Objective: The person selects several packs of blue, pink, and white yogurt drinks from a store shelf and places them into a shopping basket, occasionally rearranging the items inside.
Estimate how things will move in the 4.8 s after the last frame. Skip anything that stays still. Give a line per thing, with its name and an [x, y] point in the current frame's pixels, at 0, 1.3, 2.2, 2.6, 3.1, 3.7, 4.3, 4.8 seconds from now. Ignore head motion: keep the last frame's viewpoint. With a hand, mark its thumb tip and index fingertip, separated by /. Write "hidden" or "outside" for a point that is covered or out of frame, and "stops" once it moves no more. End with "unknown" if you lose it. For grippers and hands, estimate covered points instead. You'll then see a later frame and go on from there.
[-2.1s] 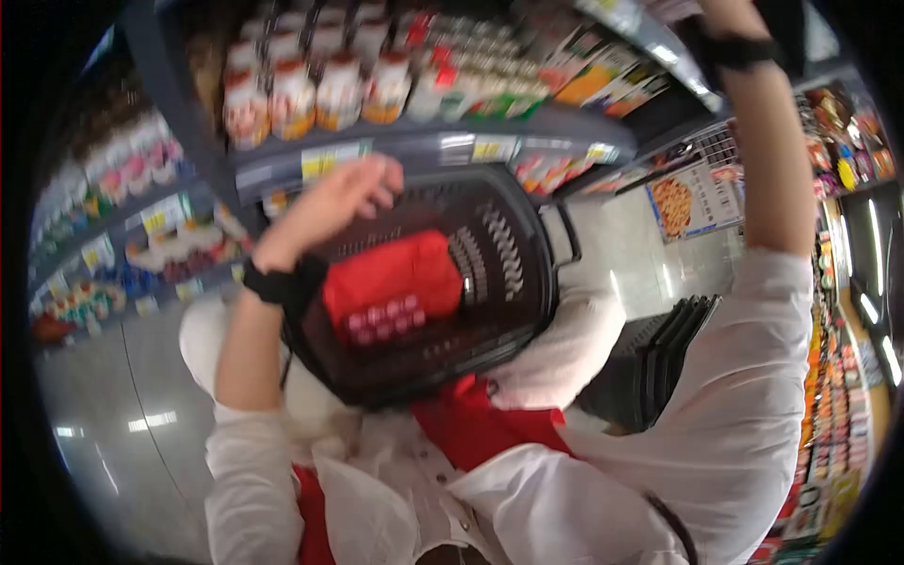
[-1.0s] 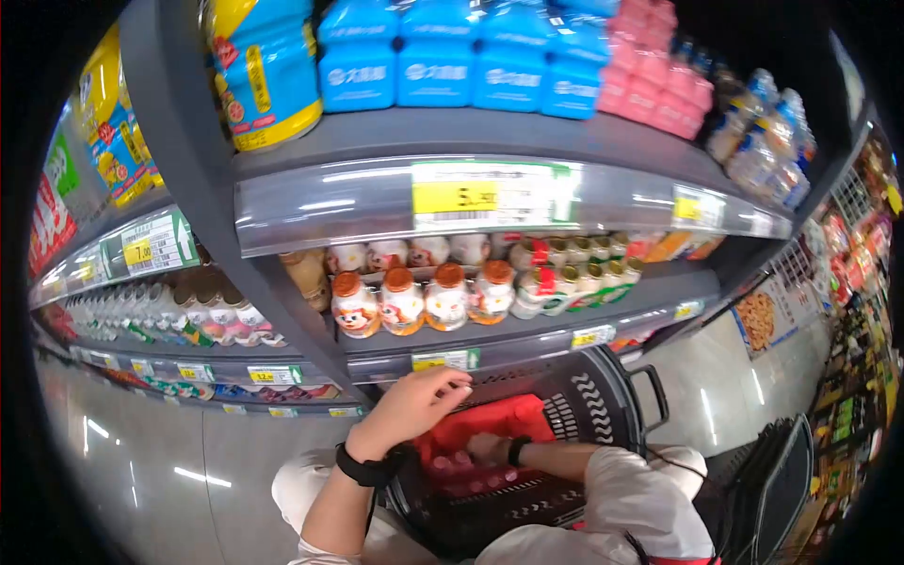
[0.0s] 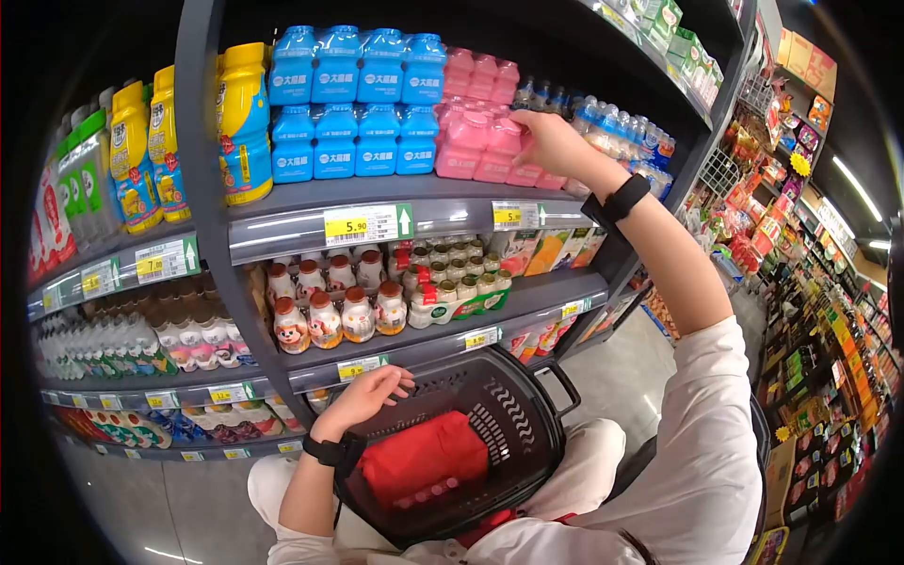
blue yogurt drink pack: [356, 66] [338, 64] [352, 156] [337, 157] hidden hidden hidden hidden
left hand: [396, 374]/[407, 378] [391, 383]/[404, 383] [389, 391]/[401, 392] [408, 394]/[416, 396] [369, 400]/[359, 392] [370, 407]/[360, 397] [394, 417]/[386, 406] [367, 405]/[355, 395]
right hand: [514, 159]/[508, 122] [353, 85]/[348, 20] [357, 144]/[354, 95] [351, 151]/[347, 106] [434, 431]/[429, 422] [407, 489]/[418, 487] [441, 490]/[440, 485] [429, 486]/[435, 480]

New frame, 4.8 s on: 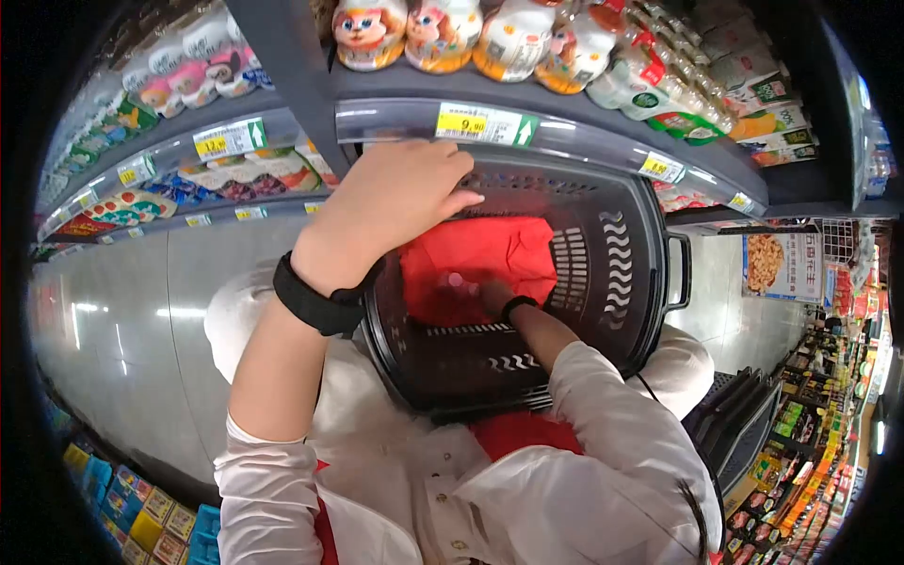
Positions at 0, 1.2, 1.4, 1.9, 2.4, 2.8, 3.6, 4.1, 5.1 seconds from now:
black shopping basket: [508, 280] [508, 280] [508, 280] [508, 280] [518, 271] [506, 269] [536, 273] [555, 270] [577, 258]
left hand: [470, 198]/[453, 174] [542, 198]/[517, 192] [541, 206]/[518, 199] [555, 198]/[539, 193] [459, 163]/[451, 146] [396, 205]/[351, 187] [457, 197]/[443, 186] [491, 207]/[484, 186] [502, 232]/[495, 190]

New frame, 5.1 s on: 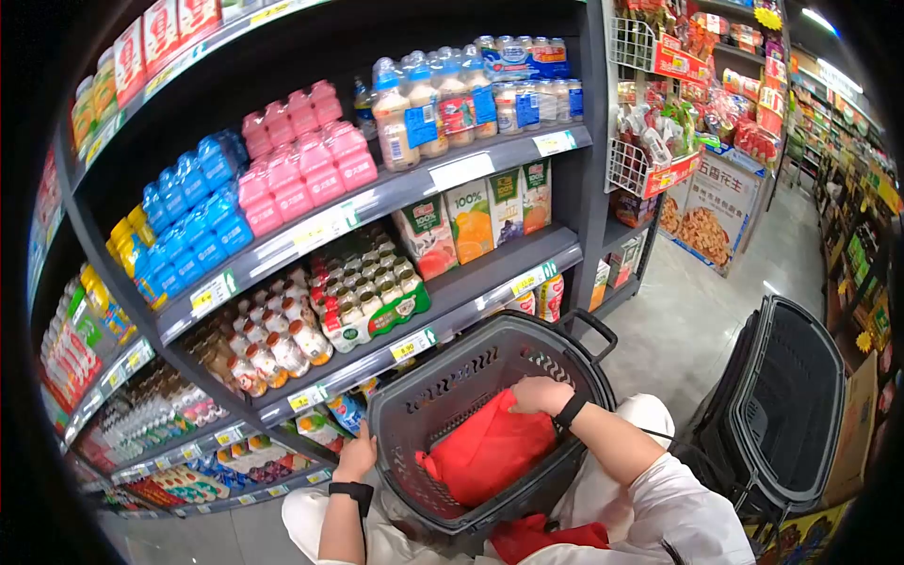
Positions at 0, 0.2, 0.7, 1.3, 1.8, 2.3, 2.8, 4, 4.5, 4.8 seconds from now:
black shopping basket: [487, 424] [489, 419] [498, 421] [506, 400] [519, 391] [510, 399] [512, 398] [512, 406] stops
four-pack of white bottles with blue caps: [435, 113] [435, 113] [435, 113] [435, 113] [435, 113] [435, 113] [447, 110] [516, 400] [517, 393] [536, 402]
left hand: [374, 440]/[359, 421] [373, 436]/[358, 416] [381, 421]/[356, 410] [385, 394]/[379, 396] [453, 357]/[441, 348] [393, 103]/[385, 70] [396, 74]/[377, 78] [502, 396]/[486, 388] [512, 398]/[503, 386] [476, 366]/[471, 361]
right hand: [510, 413]/[520, 399] [515, 413]/[524, 400] [530, 409]/[533, 396] [559, 352]/[559, 341] [558, 365]/[564, 357] [553, 355]/[556, 339] [557, 355]/[559, 340] [532, 408]/[513, 386] [526, 400]/[531, 391] [545, 392]/[548, 389]

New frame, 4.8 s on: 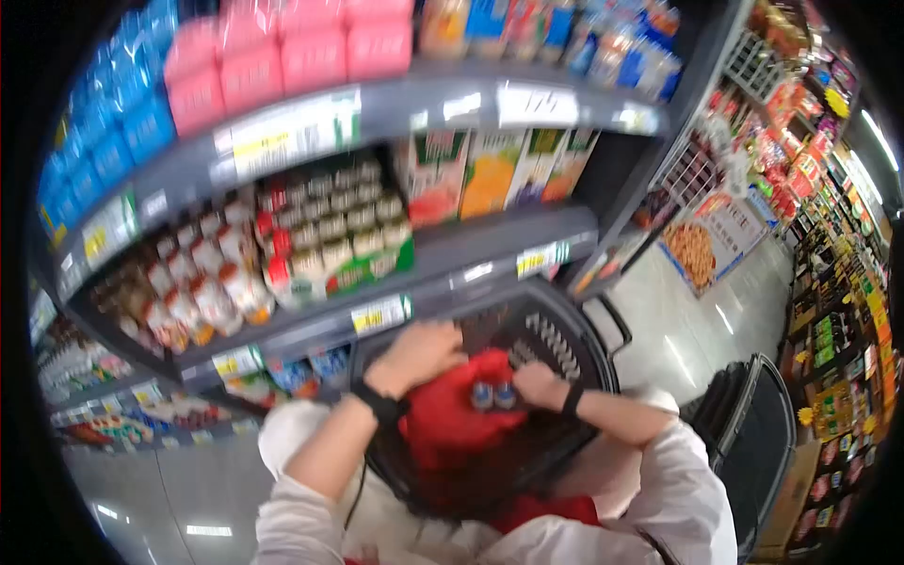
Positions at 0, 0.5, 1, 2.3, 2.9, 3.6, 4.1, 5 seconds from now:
four-pack of white bottles with blue caps: [506, 395] [465, 394] [439, 390] stops
four-pack of white bottles with blue caps: [497, 25] hidden hidden [507, 7] [498, 4] [480, 5] outside [506, 362]
left hand: [460, 359]/[453, 349] [436, 355]/[426, 344] [431, 359]/[421, 347] [424, 372]/[412, 359] [433, 373]/[422, 361] [434, 377]/[424, 366] [425, 371]/[416, 361] [464, 372]/[455, 345]
right hand: [521, 390]/[523, 387] [468, 392]/[471, 389] [440, 380]/[441, 380] outside outside outside outside [553, 373]/[560, 325]

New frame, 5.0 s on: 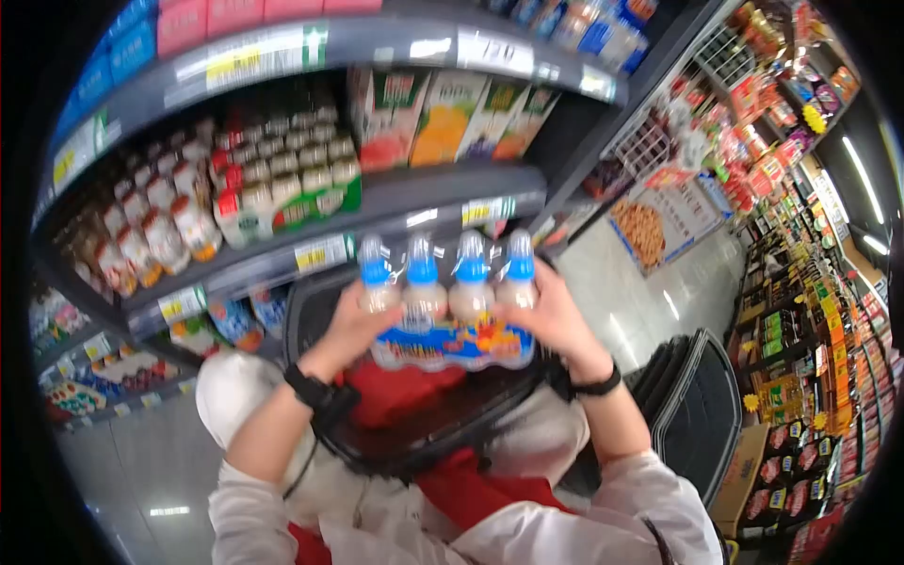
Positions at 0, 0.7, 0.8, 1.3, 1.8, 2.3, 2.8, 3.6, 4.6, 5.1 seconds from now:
four-pack of white bottles with blue caps: [446, 308] [410, 381] [413, 389] [397, 393] [396, 374] stops
left hand: [402, 309]/[395, 282] [398, 384]/[395, 355] [397, 393]/[395, 365] [378, 367]/[376, 348] [334, 326]/[327, 304] [337, 300]/[341, 296] [393, 315]/[385, 312] [449, 331]/[437, 331] unknown
right hand: [492, 310]/[501, 265] [439, 377]/[435, 362] [439, 390]/[438, 375] [425, 401]/[424, 384] [391, 379]/[395, 374] [392, 369]/[395, 371] [437, 283]/[447, 291] [456, 239]/[458, 258] unknown

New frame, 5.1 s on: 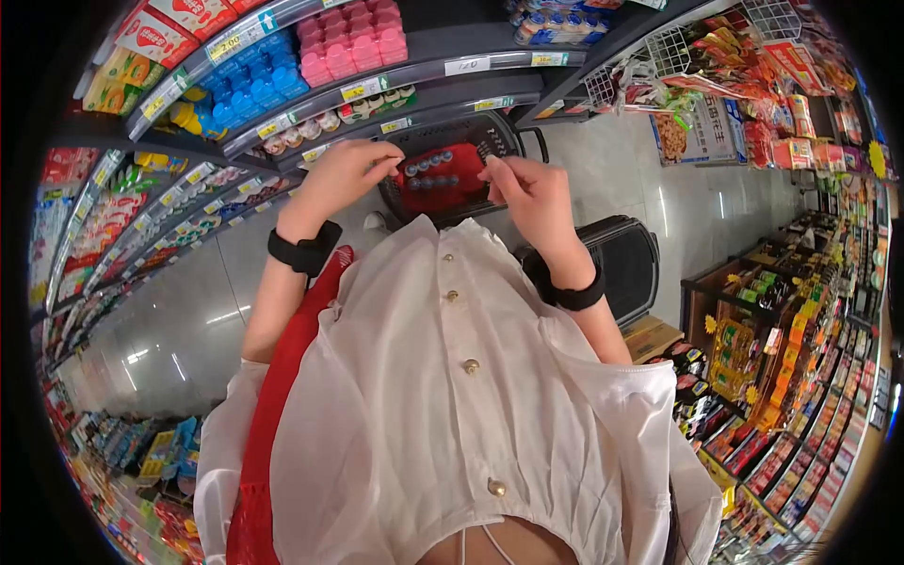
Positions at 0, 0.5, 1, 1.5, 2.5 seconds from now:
left hand: [392, 163]/[396, 155] [360, 168]/[360, 164] [229, 93]/[232, 88] [220, 96]/[223, 90] [351, 115]/[352, 107]
right hand: [489, 163]/[486, 178] [504, 138]/[503, 153] [348, 80]/[363, 97] [363, 80]/[373, 96] [514, 133]/[513, 132]

